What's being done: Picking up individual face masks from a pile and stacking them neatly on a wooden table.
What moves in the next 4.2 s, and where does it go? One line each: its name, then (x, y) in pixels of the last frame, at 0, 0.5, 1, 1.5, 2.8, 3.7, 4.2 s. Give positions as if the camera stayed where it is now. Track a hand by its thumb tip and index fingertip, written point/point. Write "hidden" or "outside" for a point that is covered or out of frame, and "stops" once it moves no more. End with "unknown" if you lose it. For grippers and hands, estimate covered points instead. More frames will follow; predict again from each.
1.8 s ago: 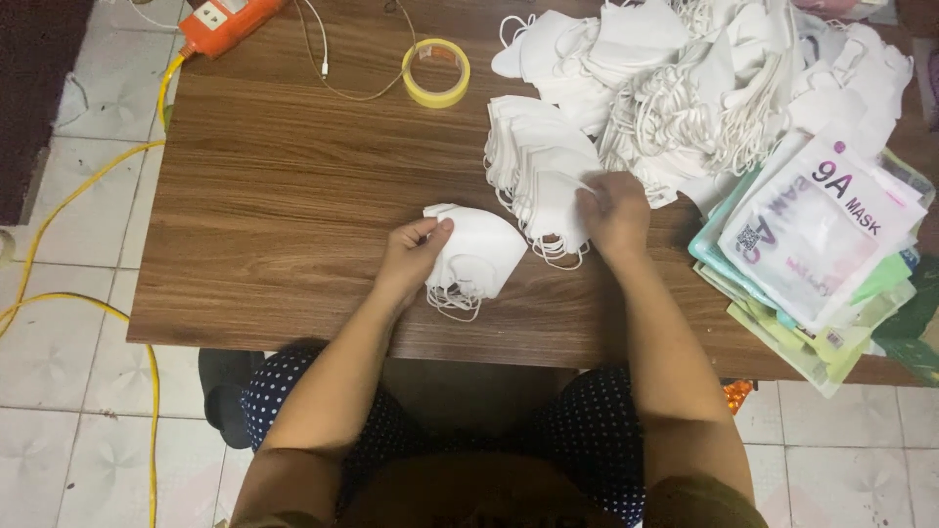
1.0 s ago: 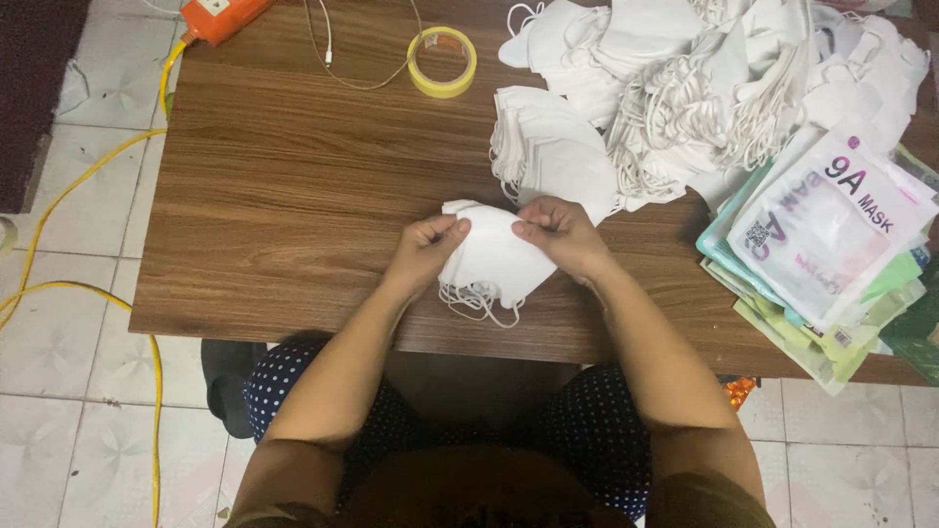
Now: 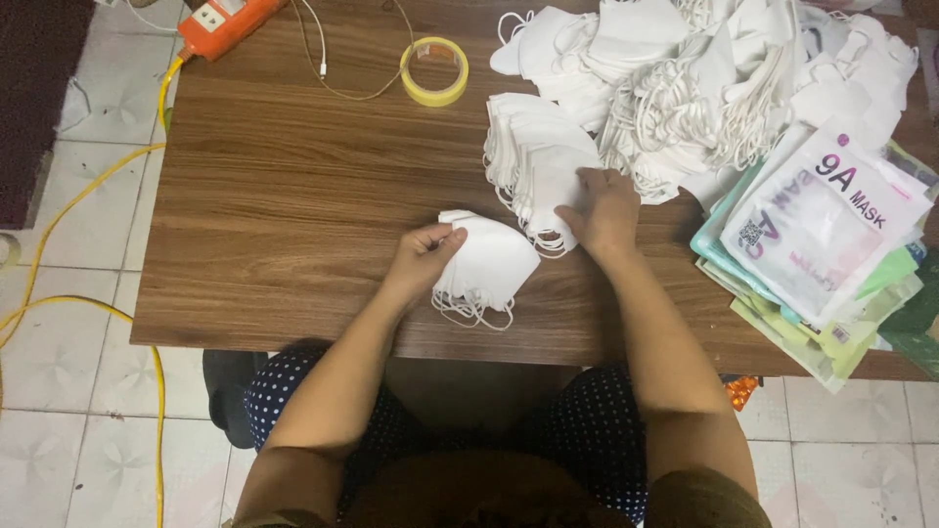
stack of white face masks: (486, 260) (474, 253) (478, 258) (489, 257) (478, 256) (473, 237) (472, 241)
white face mask: (558, 188) (551, 220) (497, 260) (496, 259) hidden hidden hidden
white face mask: hidden hidden hidden hidden (500, 251) (477, 234) (476, 239)
left hand: (461, 233)/(467, 232) (461, 230)/(466, 229) (462, 230)/(471, 228) (464, 233)/(469, 230) (462, 227)/(467, 217) (438, 210)/(443, 203) (443, 215)/(447, 209)
right hand: (561, 211)/(581, 173) (561, 203)/(568, 195) (502, 240)/(508, 237) (539, 201)/(538, 194) (505, 229)/(513, 221) (552, 175)/(566, 148) (553, 190)/(575, 162)

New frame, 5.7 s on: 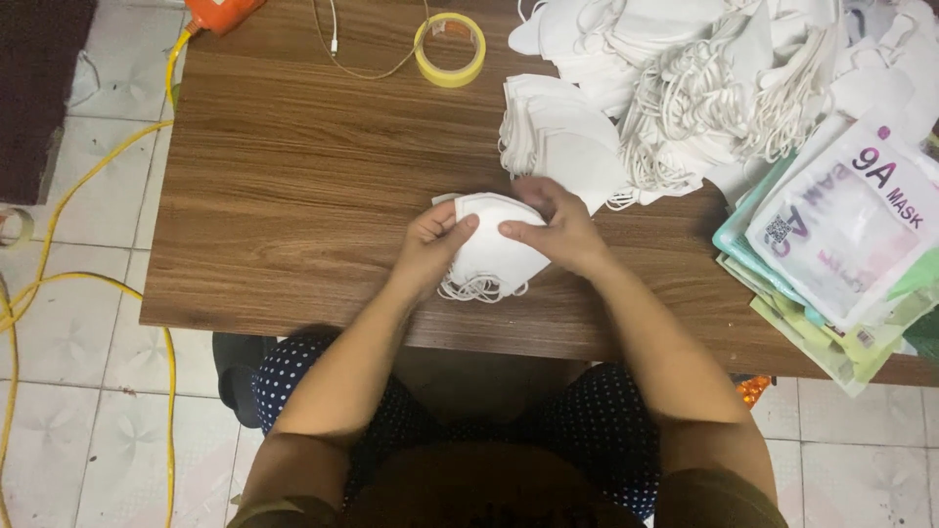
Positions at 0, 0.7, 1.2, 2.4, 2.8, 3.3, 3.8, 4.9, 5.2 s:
white face mask: hidden (569, 170) (578, 180) (495, 237) (494, 232) hidden hidden hidden hidden
white face mask: hidden hidden hidden hidden (568, 173) (567, 173) (576, 177) (502, 241) (501, 239)
left hand: (476, 218)/(478, 205) (458, 212)/(462, 204) (455, 210)/(458, 199) (463, 210)/(470, 203) (452, 205)/(460, 198) (458, 208)/(465, 202) (464, 210)/(471, 202) (469, 212)/(477, 204) (478, 217)/(482, 207)
right hand: (495, 229)/(515, 191) (578, 181)/(598, 144) (606, 161)/(613, 154) (509, 229)/(523, 207) (581, 173)/(602, 140) (583, 176)/(601, 154) (613, 159)/(617, 149) (516, 213)/(526, 209) (512, 212)/(523, 202)

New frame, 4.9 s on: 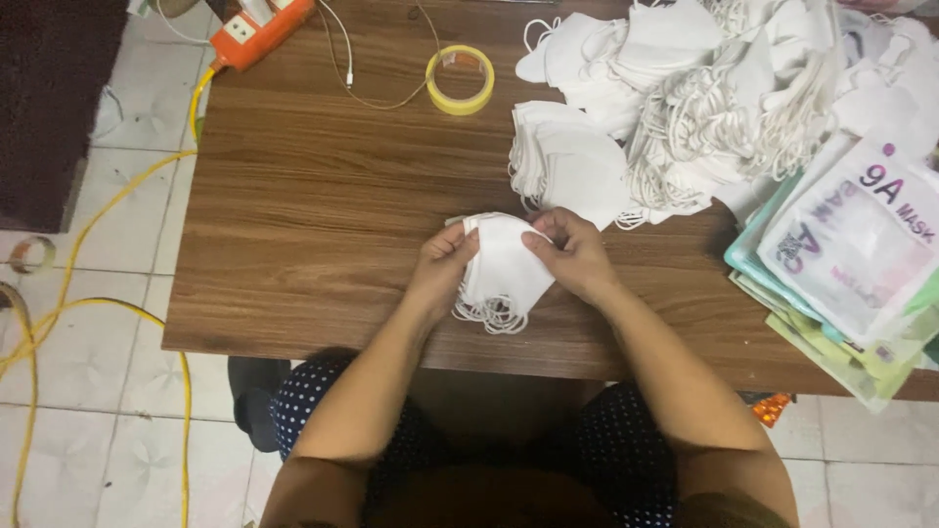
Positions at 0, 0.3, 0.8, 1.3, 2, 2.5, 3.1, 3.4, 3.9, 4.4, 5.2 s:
stack of white face masks: (505, 264) (505, 262) (512, 262) (496, 257) (506, 265) (499, 256) (487, 255) (498, 272) (504, 269) (413, 194) (508, 257)
white face mask: hidden hidden (577, 191) (581, 225) (515, 262) (502, 252) hidden hidden hidden hidden hidden
white face mask: hidden hidden hidden hidden hidden (575, 196) (569, 243) (513, 273) (508, 268) hidden hidden
small bunch of white face masks: hidden hidden hidden hidden hidden hidden hidden hidden hidden (489, 264) (586, 205)
left hand: (476, 235)/(484, 227) (486, 240)/(489, 230) (481, 240)/(486, 228) (472, 234)/(475, 223) (478, 232)/(493, 229) (466, 236)/(470, 224) (469, 236)/(471, 226) (480, 245)/(484, 232) (479, 238)/(489, 233) (362, 187)/(357, 171) (472, 235)/(474, 221)
right hand: (522, 235)/(532, 231) (518, 235)/(529, 225) (583, 202)/(603, 162) (598, 208)/(608, 191) (524, 240)/(532, 234) (576, 193)/(597, 159) (573, 218)/(581, 202) (518, 251)/(526, 243) (514, 238)/(521, 237) (506, 242)/(515, 224) (601, 207)/(617, 157)

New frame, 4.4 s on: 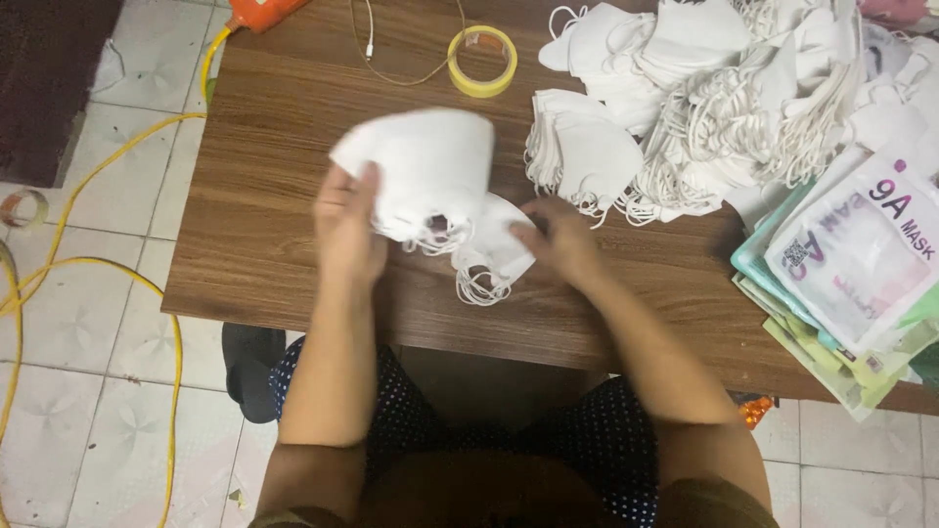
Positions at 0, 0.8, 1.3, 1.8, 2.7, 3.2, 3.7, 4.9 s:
stack of white face masks: (423, 173) (513, 243) (504, 249) (505, 257) (512, 258) (507, 250) (515, 257) (455, 205)
small bunch of white face masks: (496, 246) (596, 192) (603, 203) (603, 203) hidden hidden hidden hidden
white face mask: hidden hidden (588, 181) (520, 266) (516, 256) hidden hidden hidden
white face mask: hidden hidden hidden hidden (586, 199) (583, 219) (525, 258) hidden
left hand: (372, 163)/(367, 146) (478, 218)/(481, 205) (482, 229)/(499, 218) (500, 227)/(499, 223) (492, 225)/(494, 225) (483, 218)/(492, 217) (490, 222)/(500, 221) (403, 182)/(418, 175)
right hand: (512, 228)/(521, 211) (607, 198)/(626, 149) (618, 174)/(620, 166) (525, 243)/(526, 236) (594, 205)/(613, 172) (600, 192)/(608, 180) (532, 226)/(540, 216) (586, 226)/(590, 186)

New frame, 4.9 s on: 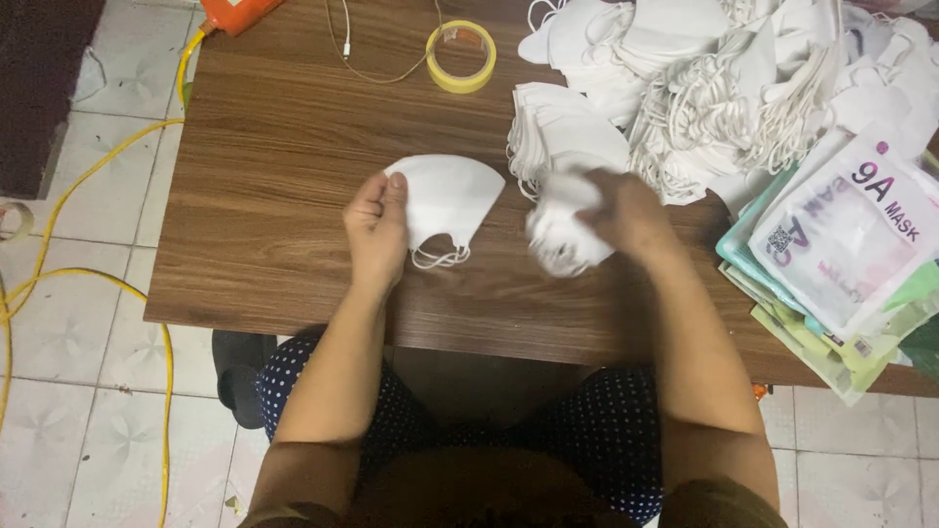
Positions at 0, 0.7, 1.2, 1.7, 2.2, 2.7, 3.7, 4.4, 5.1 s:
stack of white face masks: (445, 198) (473, 215) (480, 247) (497, 260) (488, 240) (481, 237) (494, 261) (487, 245) (472, 238)
bunch of white face masks: (568, 223) (627, 189) stops
white face mask: hidden (590, 189) (506, 261) (506, 265) (493, 240) hidden hidden hidden hidden
white face mask: hidden hidden hidden hidden (582, 194) (577, 190) (506, 265) (491, 245) hidden
white face mask: hidden hidden hidden hidden hidden hidden hidden (577, 196) (516, 266)
left hand: (390, 175)/(406, 168) (446, 199)/(456, 193) (471, 220)/(483, 217) (481, 231)/(489, 221) (460, 210)/(472, 203) (457, 209)/(469, 202) (479, 225)/(489, 220) (469, 217)/(477, 207) (468, 218)/(475, 210)
right hand: (577, 217)/(581, 177) (600, 176)/(609, 168) (507, 231)/(510, 220) (499, 232)/(506, 224) (591, 190)/(611, 159) (590, 188)/(597, 173) (499, 235)/(506, 232) (586, 189)/(601, 162) (512, 237)/(519, 223)

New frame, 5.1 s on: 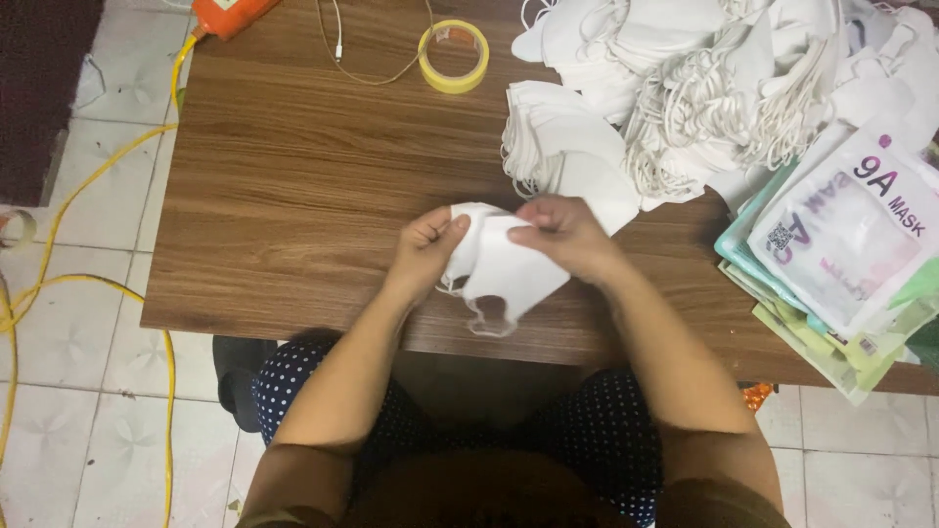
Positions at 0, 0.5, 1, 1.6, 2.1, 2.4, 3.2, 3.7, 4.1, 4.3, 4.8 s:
stack of white face masks: (469, 239) (497, 262) (498, 245) (494, 247) (476, 243) (495, 262) (500, 257) (499, 252) (493, 248) (485, 240) (493, 262)
white face mask: (514, 267) (505, 264) (500, 245) hidden hidden hidden hidden hidden hidden hidden hidden
white face mask: hidden hidden hidden (572, 194) (527, 265) (505, 266) (504, 260) (502, 254) hidden hidden hidden
white face mask: hidden hidden hidden hidden hidden hidden hidden (572, 192) (571, 192) (573, 199) (501, 265)
left hand: (464, 220)/(471, 212) (468, 222)/(485, 221) (480, 232)/(487, 214) (476, 229)/(484, 214) (473, 226)/(481, 210) (474, 229)/(487, 216) (479, 231)/(486, 211) (481, 234)/(487, 216) (473, 228)/(478, 209) (464, 222)/(468, 205) (474, 233)/(482, 213)
right hand: (509, 237)/(516, 224) (503, 233)/(511, 226) (529, 207)/(533, 194) (583, 181)/(588, 163) (530, 231)/(534, 212) (502, 239)/(507, 227) (509, 235)/(521, 220) (577, 200)/(596, 156) (586, 189)/(591, 171) (583, 178)/(587, 166) (498, 239)/(501, 227)

